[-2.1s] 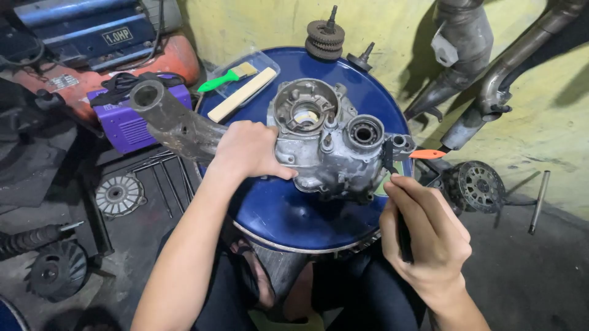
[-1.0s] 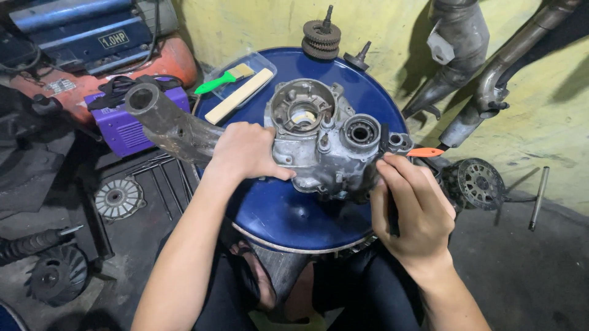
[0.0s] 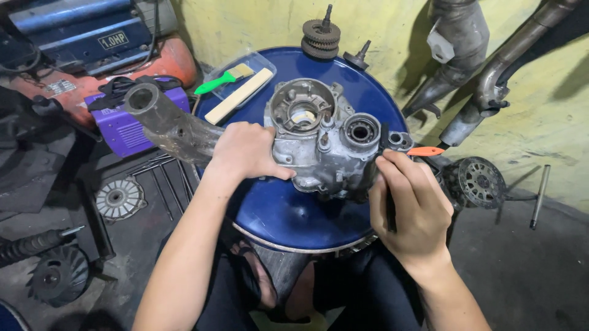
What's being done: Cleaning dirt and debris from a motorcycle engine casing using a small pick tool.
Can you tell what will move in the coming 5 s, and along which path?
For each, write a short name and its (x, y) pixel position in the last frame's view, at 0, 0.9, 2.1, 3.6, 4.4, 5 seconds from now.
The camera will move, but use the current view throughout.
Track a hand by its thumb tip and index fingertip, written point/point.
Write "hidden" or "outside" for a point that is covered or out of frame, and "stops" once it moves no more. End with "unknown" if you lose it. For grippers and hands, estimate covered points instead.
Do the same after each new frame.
small black cleaning brush: (388, 177) (392, 200) (388, 195) (390, 199) (389, 178) (392, 195)
right hand: (384, 172)/(379, 160) (392, 190)/(382, 183) (383, 189)/(373, 181) (384, 194)/(379, 186) (382, 177)/(378, 162) (386, 191)/(380, 180)

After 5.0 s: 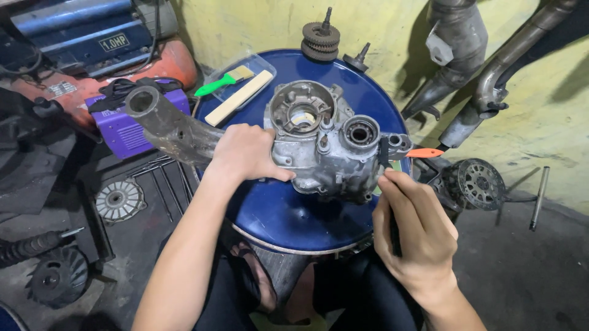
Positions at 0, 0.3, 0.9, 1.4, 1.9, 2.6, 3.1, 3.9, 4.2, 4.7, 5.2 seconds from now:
small black cleaning brush: (391, 196) (387, 180) (386, 177) (390, 193) (390, 183) (396, 199) (394, 190) (396, 197) (396, 200) (390, 179) (393, 190)
right hand: (385, 192)/(379, 181) (379, 175)/(373, 161) (379, 172)/(372, 157) (383, 188)/(378, 179) (381, 179)/(377, 165) (389, 194)/(383, 184) (389, 183)/(380, 171) (389, 196)/(382, 183) (392, 197)/(383, 185) (385, 172)/(375, 160) (385, 186)/(380, 172)

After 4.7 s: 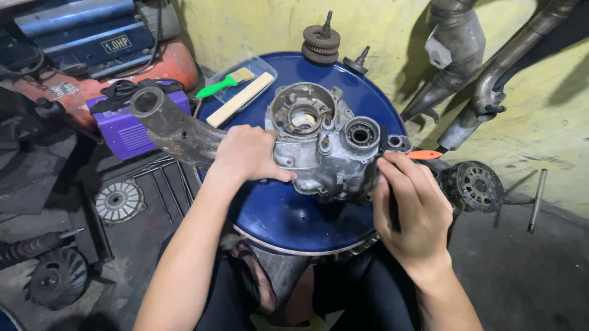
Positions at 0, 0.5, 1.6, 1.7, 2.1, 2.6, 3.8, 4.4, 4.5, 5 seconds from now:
small black cleaning brush: (390, 179) (393, 189) (391, 181) (392, 178) (401, 175) (401, 185) (432, 175) (430, 154) (434, 148) (436, 166)
right hand: (385, 173)/(376, 160) (385, 186)/(380, 173) (384, 174)/(376, 161) (386, 170)/(377, 158) (392, 167)/(381, 158) (388, 176)/(379, 166) (439, 181)/(431, 169) (431, 158)/(423, 150) (436, 151)/(428, 139) (448, 172)/(431, 159)

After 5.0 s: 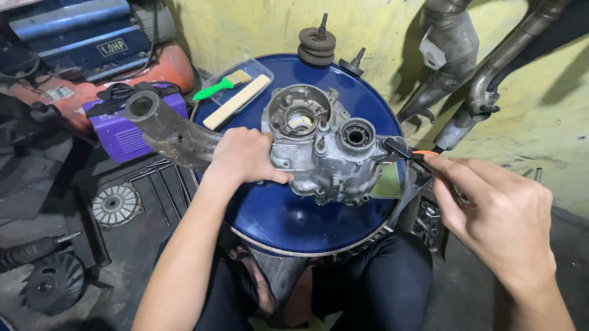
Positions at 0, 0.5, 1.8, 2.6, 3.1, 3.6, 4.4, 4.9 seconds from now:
small black cleaning brush: (431, 165) (425, 155) (428, 160) (423, 155) (419, 143) (424, 160) (420, 144) (426, 151)
right hand: (442, 172)/(426, 158) (428, 163)/(420, 152) (430, 173)/(424, 155) (418, 154)/(428, 163) (414, 136)/(424, 153) (425, 162)/(421, 157) (413, 135)/(423, 154) (424, 154)/(422, 146)

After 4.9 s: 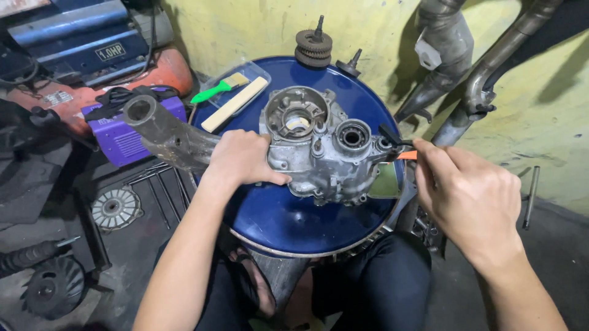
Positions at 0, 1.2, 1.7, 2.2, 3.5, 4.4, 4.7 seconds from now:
small black cleaning brush: (422, 151) (421, 149) (425, 151) (427, 165) (425, 144) (429, 159) (426, 148)
right hand: (420, 155)/(418, 147) (416, 147)/(417, 142) (424, 151)/(420, 142) (429, 168)/(423, 155) (424, 145)/(418, 136) (430, 162)/(425, 151) (424, 150)/(421, 139)

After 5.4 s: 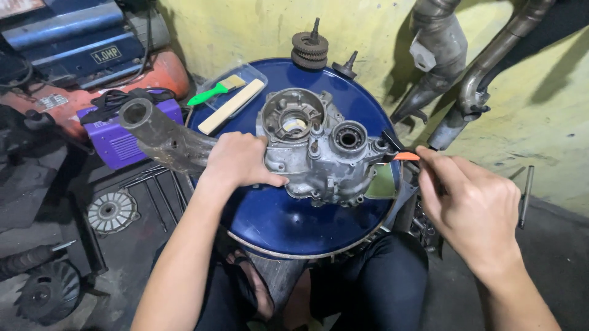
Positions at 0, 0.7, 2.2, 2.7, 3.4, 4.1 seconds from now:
small black cleaning brush: (424, 158) (416, 158) (412, 154) (407, 144) (421, 166) (406, 144)
right hand: (425, 163)/(421, 152) (415, 155)/(411, 154) (408, 147)/(414, 160) (404, 143)/(403, 143) (417, 156)/(433, 179) (407, 141)/(403, 143)

